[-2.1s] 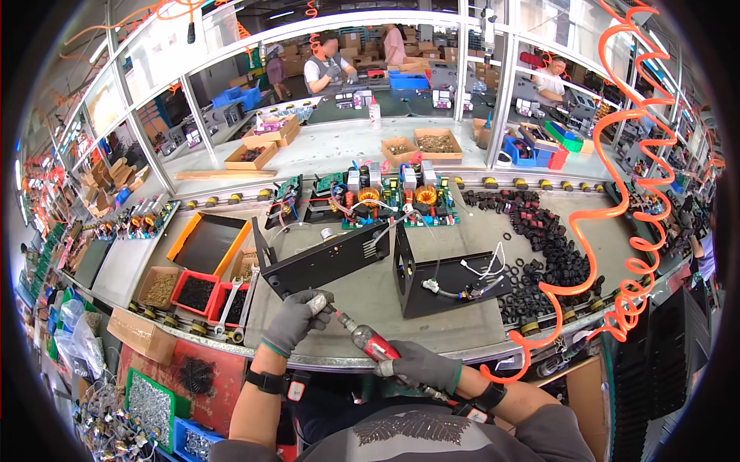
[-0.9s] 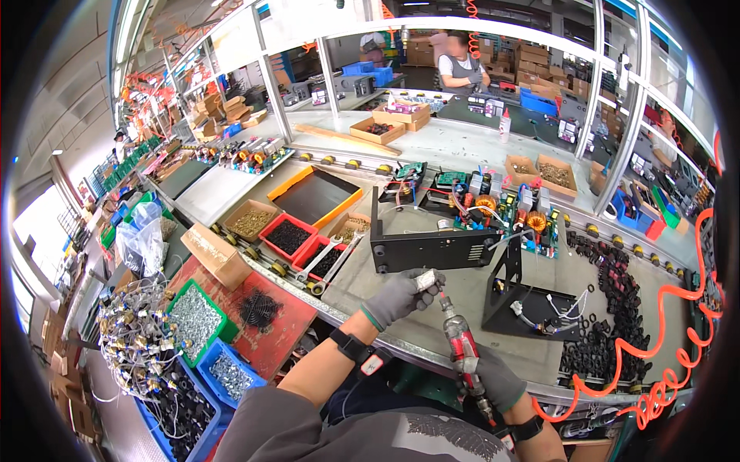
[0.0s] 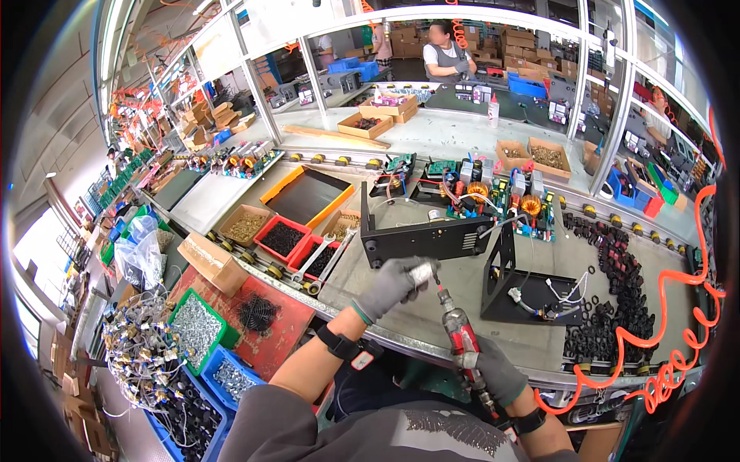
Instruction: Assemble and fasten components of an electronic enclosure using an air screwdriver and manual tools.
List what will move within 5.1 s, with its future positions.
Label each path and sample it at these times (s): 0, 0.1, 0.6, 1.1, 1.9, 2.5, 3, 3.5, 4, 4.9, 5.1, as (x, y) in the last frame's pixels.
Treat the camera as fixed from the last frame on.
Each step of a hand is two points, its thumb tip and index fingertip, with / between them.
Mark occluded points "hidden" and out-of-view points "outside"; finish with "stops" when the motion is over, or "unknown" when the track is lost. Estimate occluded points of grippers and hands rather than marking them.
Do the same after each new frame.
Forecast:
red air screwdriver: (461, 336) (466, 334) (473, 333) (462, 314) (459, 311) (493, 367) (581, 428) (595, 335) stops
black L-shaped chassis with valve and tubing: (419, 243) (419, 243) (416, 263) (421, 259) (421, 259) (399, 236) (426, 248) (408, 245) stops
black L-shaped chassis with valve and tubing: (523, 295) (523, 295) (523, 295) (523, 295) (523, 295) (523, 295) (523, 295) (523, 295) (505, 282) (497, 290) (497, 290)
left hand: (430, 263)/(435, 263) (422, 247)/(417, 229) (404, 250)/(401, 234) (426, 226)/(417, 234) (420, 231)/(419, 235) (395, 207)/(401, 208) (443, 272)/(446, 243) (485, 318)/(481, 307) (461, 317)/(456, 307) (447, 314)/(440, 293) (447, 306)/(443, 295)
right hand: (460, 360)/(456, 355) (463, 359)/(459, 352) (471, 356)/(466, 357) (455, 334)/(455, 338) (451, 331)/(453, 338) (487, 396)/(500, 377) (582, 452)/(596, 436) (589, 354)/(601, 348) (482, 302)/(486, 287) (461, 308)/(457, 295) (461, 309)/(456, 295)

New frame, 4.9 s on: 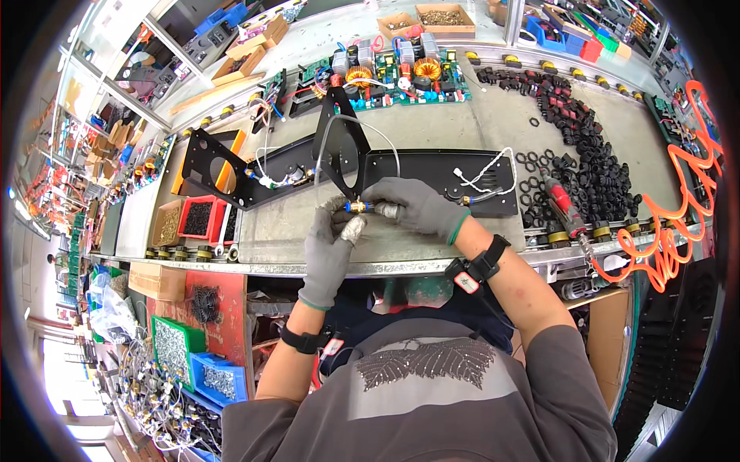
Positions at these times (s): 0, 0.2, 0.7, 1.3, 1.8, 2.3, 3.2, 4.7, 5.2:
left hand: (363, 225)/(348, 204) (359, 216)/(352, 204) (317, 214)/(327, 203) (299, 215)/(324, 205) (325, 216)/(327, 208) (354, 217)/(347, 213) (348, 225)/(348, 221) (350, 187)/(331, 159) (307, 202)/(306, 190)
right hand: (377, 212)/(366, 198) (377, 213)/(365, 199) (376, 213)/(364, 201) (375, 214)/(363, 202) (375, 215)/(362, 202) (377, 216)/(363, 204) (379, 216)/(365, 204) (391, 203)/(387, 201) (386, 205)/(377, 193)

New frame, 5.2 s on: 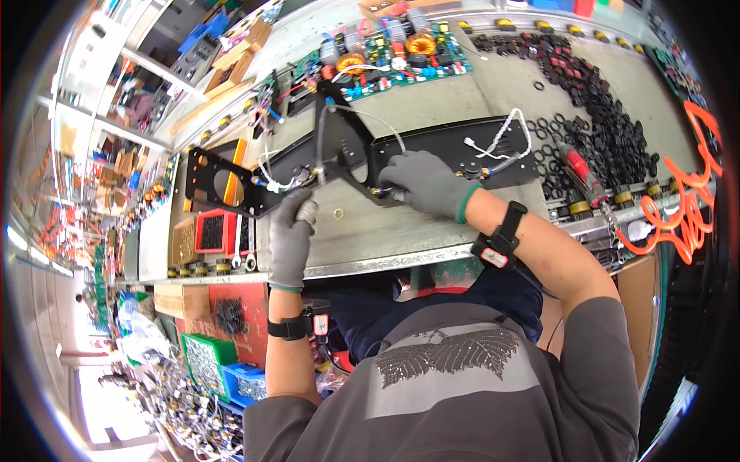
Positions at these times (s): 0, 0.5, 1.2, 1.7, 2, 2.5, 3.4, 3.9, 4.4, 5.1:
black L-shaped chassis with valve and tubing: (268, 182) (268, 182) (268, 182) (268, 182) (268, 182) (268, 182) (268, 182) (268, 182) (283, 173) (287, 173)
black L-shaped chassis with valve and tubing: (422, 154) (404, 169) (404, 169) (404, 169) (404, 169) (404, 169) (422, 158) (421, 155) (420, 165) (420, 165)
small brass nut: (338, 214) (355, 204) (379, 191) (386, 188) (381, 192) (382, 190) hidden hidden hidden hidden
left hand: (315, 202)/(313, 190) (348, 214)/(340, 207) (377, 192)/(383, 185) (380, 201)/(383, 190) (384, 201)/(380, 182) (348, 187)/(353, 170) (367, 191)/(376, 190) (366, 201)/(367, 188) (256, 205)/(238, 194) (260, 214)/(246, 202)
right hand: (397, 194)/(386, 183) (410, 176)/(398, 164) (405, 189)/(400, 180) (405, 189)/(400, 180) (404, 189)/(399, 181) (404, 189)/(399, 180) (393, 193)/(387, 181) (388, 196)/(383, 187) (277, 232)/(268, 223) (279, 200)/(263, 197)

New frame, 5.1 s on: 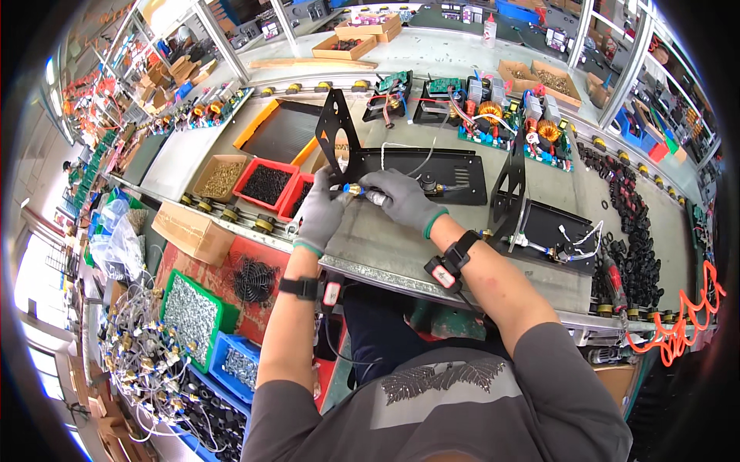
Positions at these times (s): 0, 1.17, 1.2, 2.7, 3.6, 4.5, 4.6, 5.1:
left hand: (348, 194)/(335, 175) (297, 197)/(319, 194) (296, 197)/(319, 192) (298, 189)/(323, 195) (335, 184)/(312, 167) (347, 170)/(333, 149) (347, 171)/(334, 153) (322, 199)/(321, 194)
right hand: (378, 192)/(366, 181) (360, 196)/(349, 189) (360, 196)/(349, 189) (361, 197)/(350, 190) (361, 172)/(361, 164) (371, 195)/(359, 188) (371, 196)/(358, 189) (396, 143)/(395, 131)

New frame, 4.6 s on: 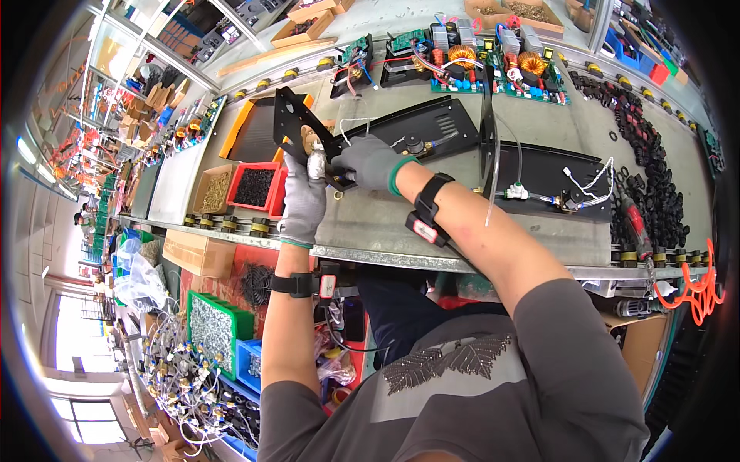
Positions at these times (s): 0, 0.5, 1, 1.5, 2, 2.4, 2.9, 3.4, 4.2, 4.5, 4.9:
black L-shaped chassis with valve and tubing: (377, 139) (368, 152) stops
small brass nut: (338, 195) (338, 195) (337, 190) (336, 184) (338, 181) (341, 180) hidden hidden (338, 181) stops
left hand: (317, 158)/(302, 142) (304, 190)/(304, 185) (348, 196)/(334, 191) (333, 182)/(334, 176) (343, 185)/(340, 171) (346, 185)/(337, 170) (347, 183)/(340, 171) (347, 182)/(343, 174) (307, 176)/(315, 166) (310, 176)/(325, 174) (337, 171)/(341, 170)
right hand: (352, 175)/(338, 171) (356, 116)/(353, 105) (353, 177)/(351, 170) (356, 175)/(349, 168) stops

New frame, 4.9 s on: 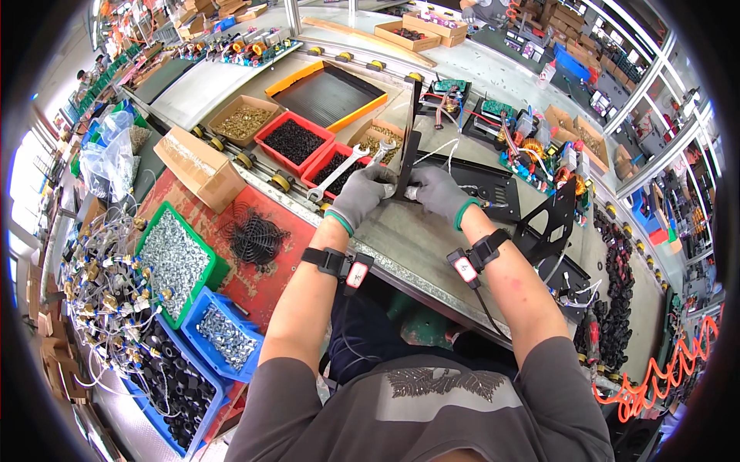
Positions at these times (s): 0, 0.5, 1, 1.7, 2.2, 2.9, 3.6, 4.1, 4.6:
silver combination wrench: (338, 172) (338, 172) (338, 172) (342, 167) (345, 164) (451, 212) (476, 180) (432, 129) (408, 113)
silver combination wrench: (376, 159) (376, 159) (376, 159) (376, 159) (376, 159) (371, 175) (354, 158) (352, 228) (373, 221)
left hand: (396, 178)/(395, 178) (395, 183)/(392, 180) (392, 176)/(393, 177) (375, 164)/(367, 158) (335, 170)/(332, 169) (362, 177)/(349, 173) (349, 167)/(332, 166) (340, 218)/(337, 224) (357, 218)/(352, 231)
right hand: (410, 191)/(401, 183) (404, 189)/(399, 182) (402, 190)/(398, 185) (404, 182)/(405, 174) (396, 239)/(394, 224) (444, 239)/(459, 229) (459, 177)/(467, 176) (423, 130)/(426, 135) (401, 114)/(405, 124)

